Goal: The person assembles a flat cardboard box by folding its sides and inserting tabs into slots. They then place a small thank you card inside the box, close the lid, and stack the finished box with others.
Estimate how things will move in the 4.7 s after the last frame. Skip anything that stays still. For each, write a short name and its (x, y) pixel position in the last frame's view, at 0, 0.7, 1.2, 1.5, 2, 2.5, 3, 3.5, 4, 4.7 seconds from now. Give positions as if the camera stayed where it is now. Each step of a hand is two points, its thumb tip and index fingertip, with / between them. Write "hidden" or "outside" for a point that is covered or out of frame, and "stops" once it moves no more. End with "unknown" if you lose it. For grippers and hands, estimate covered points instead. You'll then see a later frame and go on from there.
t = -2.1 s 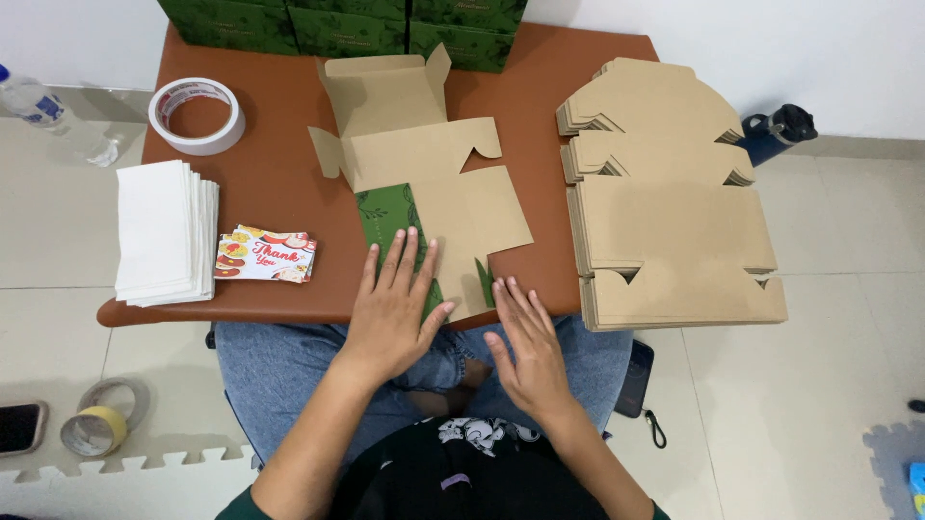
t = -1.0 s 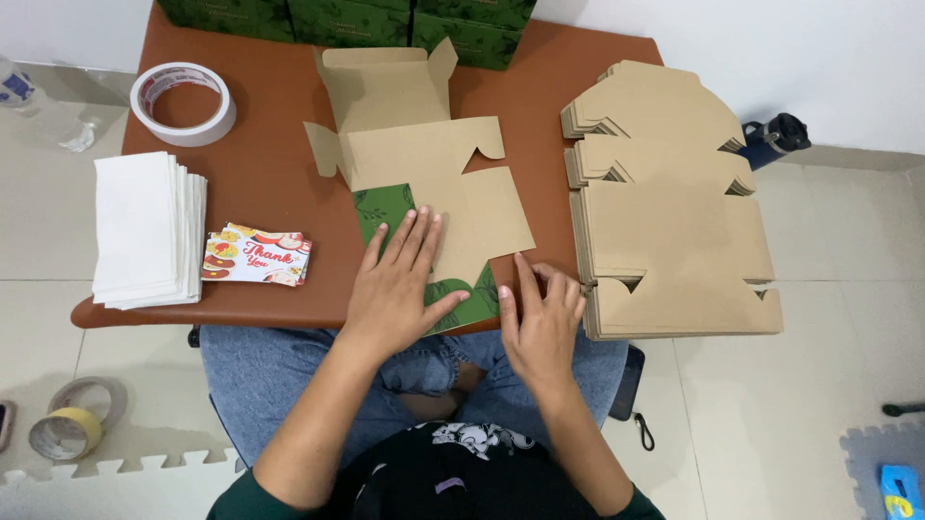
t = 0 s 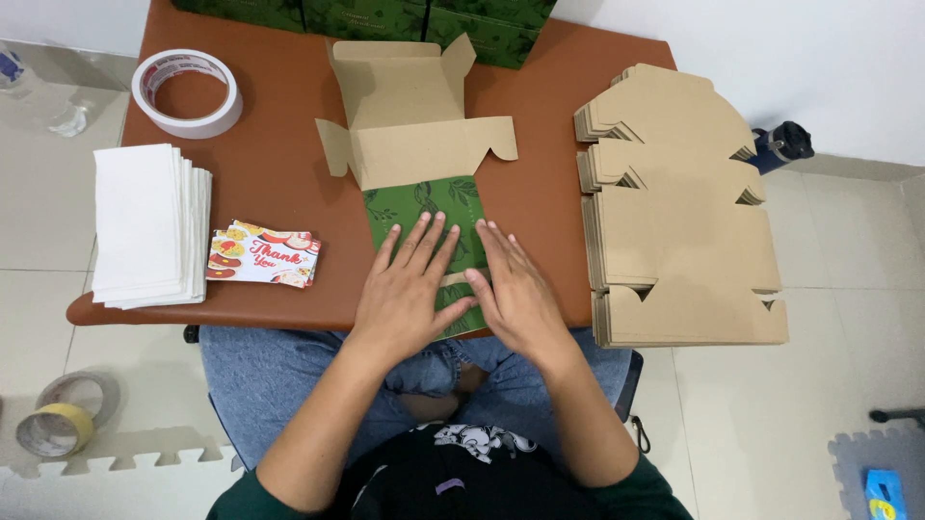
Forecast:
green and brown cardboard box: (418, 191) (417, 195) (426, 226) (426, 233) (433, 215) (441, 229) stops
left hand: (478, 302)/(457, 233) (466, 362)/(460, 252) (447, 372)/(458, 301) (477, 413)/(463, 308) (465, 239)/(450, 180) (466, 270)/(467, 219) stops
right hand: (466, 273)/(476, 230) (456, 274)/(458, 227) (486, 283)/(485, 235) (461, 266)/(477, 213) (461, 239)/(481, 190) (474, 257)/(492, 209) (493, 239)/(515, 205) (478, 246)/(484, 198) (462, 210)/(468, 170) (466, 233)/(470, 194)

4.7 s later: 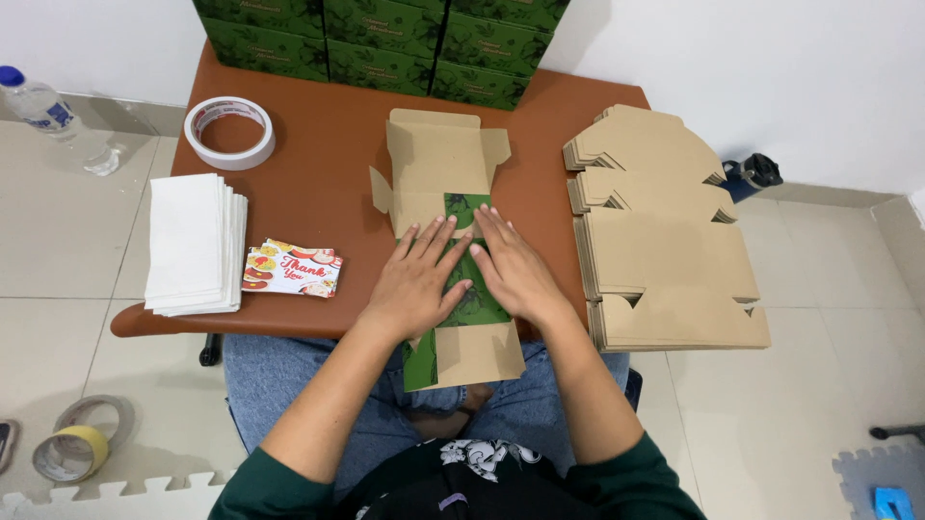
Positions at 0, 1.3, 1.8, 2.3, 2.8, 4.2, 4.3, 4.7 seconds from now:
green and brown cardboard box: (449, 246) (445, 219) (443, 216) (441, 213) (440, 211) (483, 233) (491, 234) (489, 228)
left hand: (473, 281)/(470, 238) (433, 273)/(466, 215) (472, 262)/(475, 261) (469, 255)/(469, 268) (464, 260)/(468, 269) (454, 289)/(464, 309) (444, 289)/(455, 306) (457, 319)/(466, 276)
right hand: (473, 250)/(475, 216) (605, 268)/(617, 242) (535, 323)/(524, 316) (523, 292)/(520, 284) (519, 292)/(516, 282) (588, 313)/(579, 307) (593, 332)/(568, 333) (477, 346)/(477, 336)

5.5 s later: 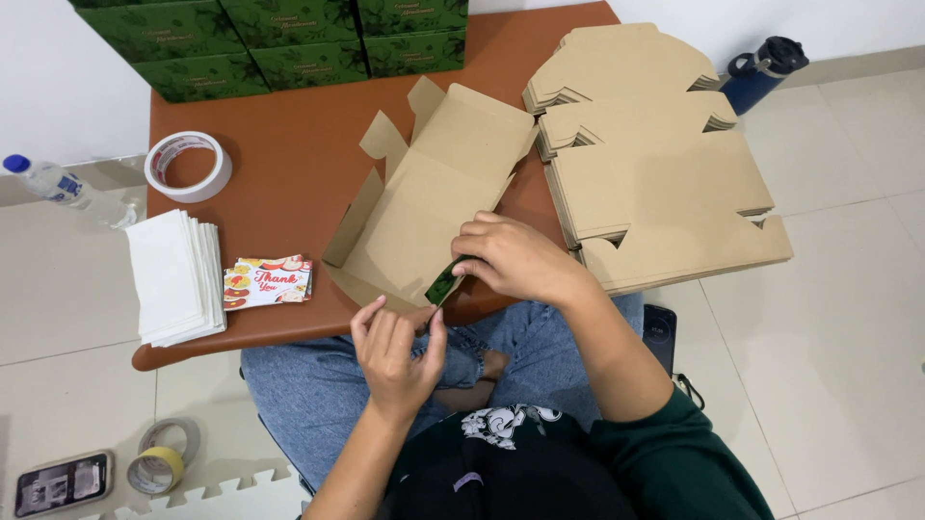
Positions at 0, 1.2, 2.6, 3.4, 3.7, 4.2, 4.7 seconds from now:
green and brown cardboard box: (431, 202) (431, 197) (421, 197) (422, 195) (421, 196) (423, 195) (418, 188)
left hand: (436, 313)/(435, 311) (448, 274)/(439, 282) (447, 273)/(442, 282) (448, 272)/(444, 283) (453, 273)/(446, 284) (463, 289)/(448, 277) (442, 273)/(449, 263)
right hand: (457, 271)/(459, 267) (474, 237)/(459, 253) (486, 220)/(481, 224) (474, 230)/(469, 241) (469, 241)/(466, 253) (472, 250)/(462, 255) (462, 272)/(451, 253)

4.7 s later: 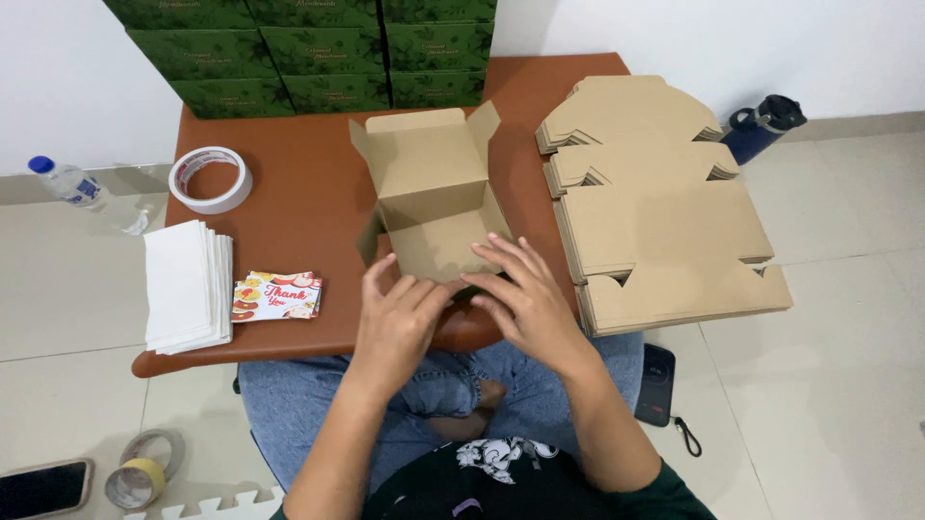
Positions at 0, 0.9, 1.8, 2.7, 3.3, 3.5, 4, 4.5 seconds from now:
thank you card: (275, 299) (275, 299) (275, 299) (275, 299) (275, 299) (275, 299) (259, 298) (336, 284)
left hand: (451, 297)/(459, 288) (427, 256)/(428, 262) (456, 265)/(465, 252) (428, 294)/(429, 291) (263, 309)/(260, 281) (268, 329)/(257, 310) (223, 320)/(206, 301) (317, 285)/(303, 240)
right hand: (472, 297)/(462, 278) (478, 268)/(465, 262) (472, 275)/(461, 265) (490, 289)/(473, 282) (385, 342)/(373, 328) (302, 333)/(292, 303) (297, 302)/(282, 295) (370, 303)/(370, 296)

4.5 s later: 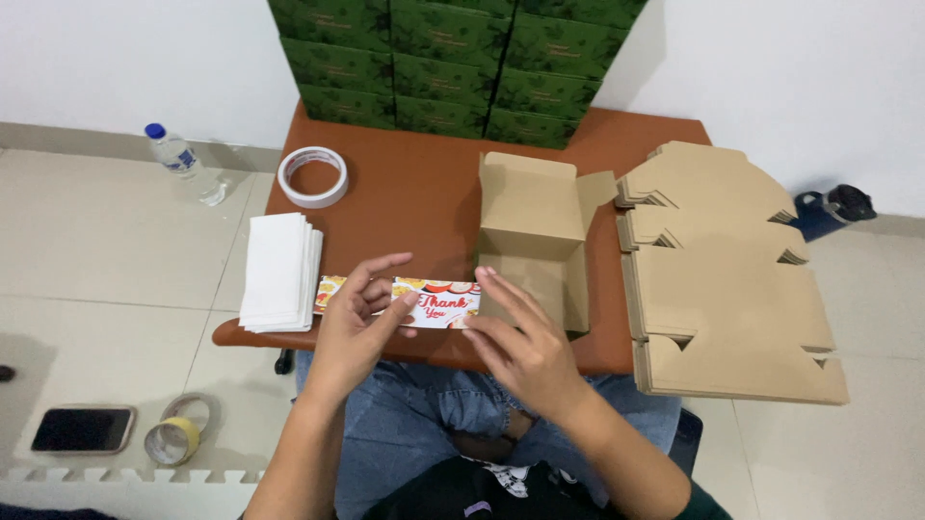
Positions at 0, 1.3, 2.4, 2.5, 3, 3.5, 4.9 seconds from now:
green and brown cardboard box: (533, 246) (533, 246) (530, 246) (532, 243) (545, 260) (550, 284) (550, 278)
thank you card: (435, 303) (516, 280) (527, 279) (527, 279) (527, 279) hidden hidden
left hand: (414, 299)/(407, 256) (507, 307)/(488, 300) (473, 139)/(494, 140) (475, 145)/(494, 137) (510, 268)/(483, 180) (497, 314)/(512, 256) (520, 319)/(525, 287)
right hand: (465, 328)/(468, 321) (542, 297)/(530, 276) (629, 152)/(588, 154) (619, 166)/(599, 155) (603, 258)/(653, 197) (593, 308)/(614, 265) (593, 320)/(587, 295)

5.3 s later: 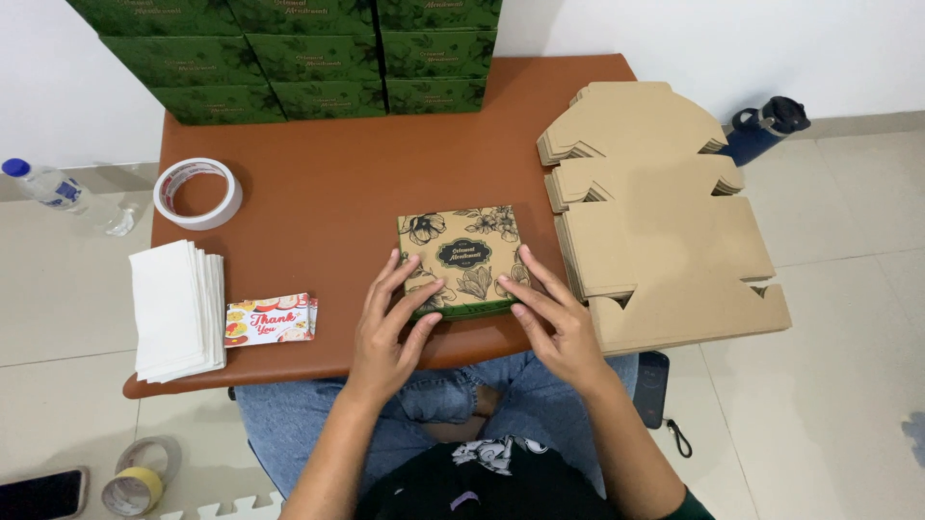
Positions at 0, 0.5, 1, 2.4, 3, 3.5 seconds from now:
green and brown cardboard box: (464, 261) (463, 261) (463, 260) (207, 2) outside outside
left hand: (439, 312)/(443, 282) (436, 313)/(444, 284) (428, 314)/(387, 261) (100, 98)/outside outside outside
right hand: (513, 304)/(496, 282) (513, 304)/(497, 283) (507, 310)/(503, 276) (307, 121)/(288, 26) outside outside

